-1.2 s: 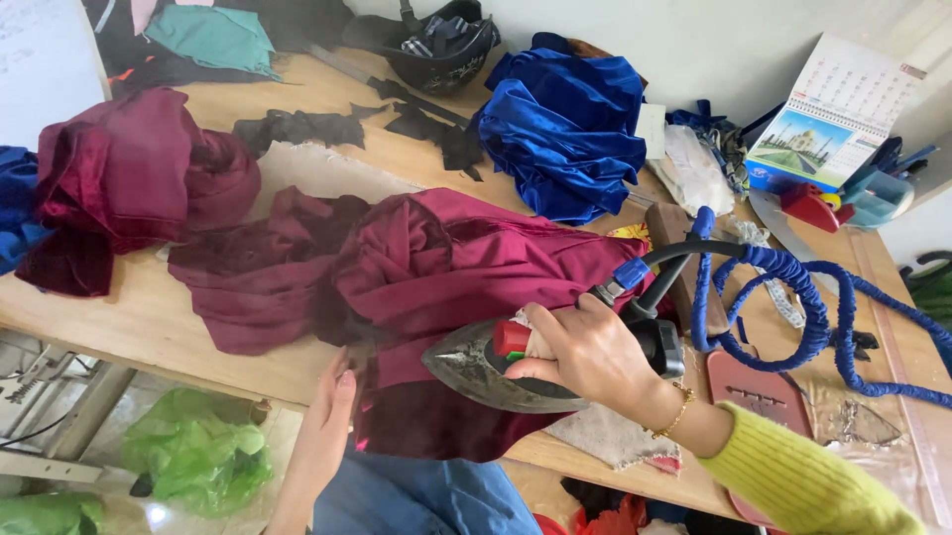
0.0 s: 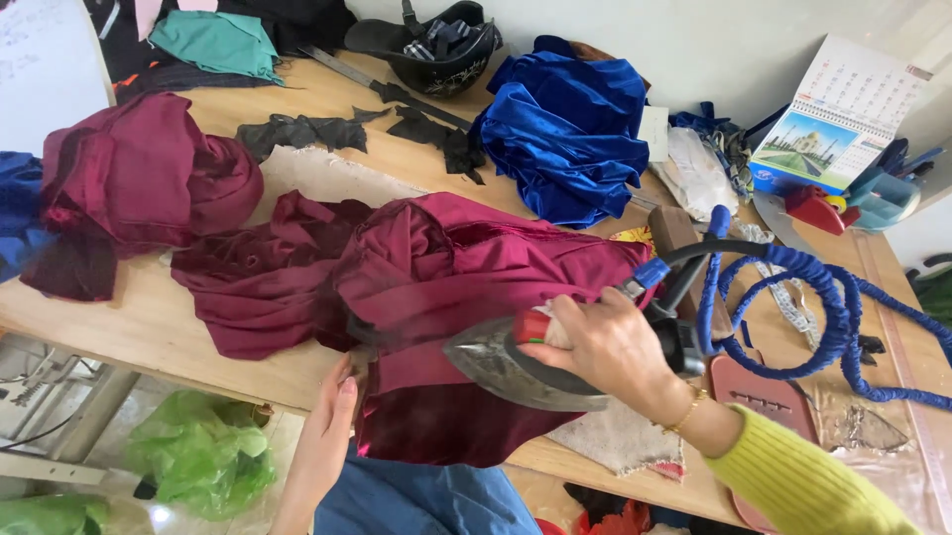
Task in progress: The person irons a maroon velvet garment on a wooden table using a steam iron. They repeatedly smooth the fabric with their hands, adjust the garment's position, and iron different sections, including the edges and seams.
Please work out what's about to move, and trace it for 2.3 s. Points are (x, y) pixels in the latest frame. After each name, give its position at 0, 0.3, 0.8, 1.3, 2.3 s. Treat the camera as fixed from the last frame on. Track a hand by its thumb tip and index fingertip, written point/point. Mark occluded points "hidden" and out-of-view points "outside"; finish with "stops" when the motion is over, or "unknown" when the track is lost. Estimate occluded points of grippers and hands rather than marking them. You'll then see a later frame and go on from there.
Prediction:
steam iron with blue-wrapped hose: (553, 361) (597, 360) (543, 361) (607, 372) (797, 464)
right hand: (523, 353)/(565, 324) (574, 348)/(618, 328) (513, 356)/(560, 332) (593, 374)/(617, 330) (826, 410)/(817, 409)

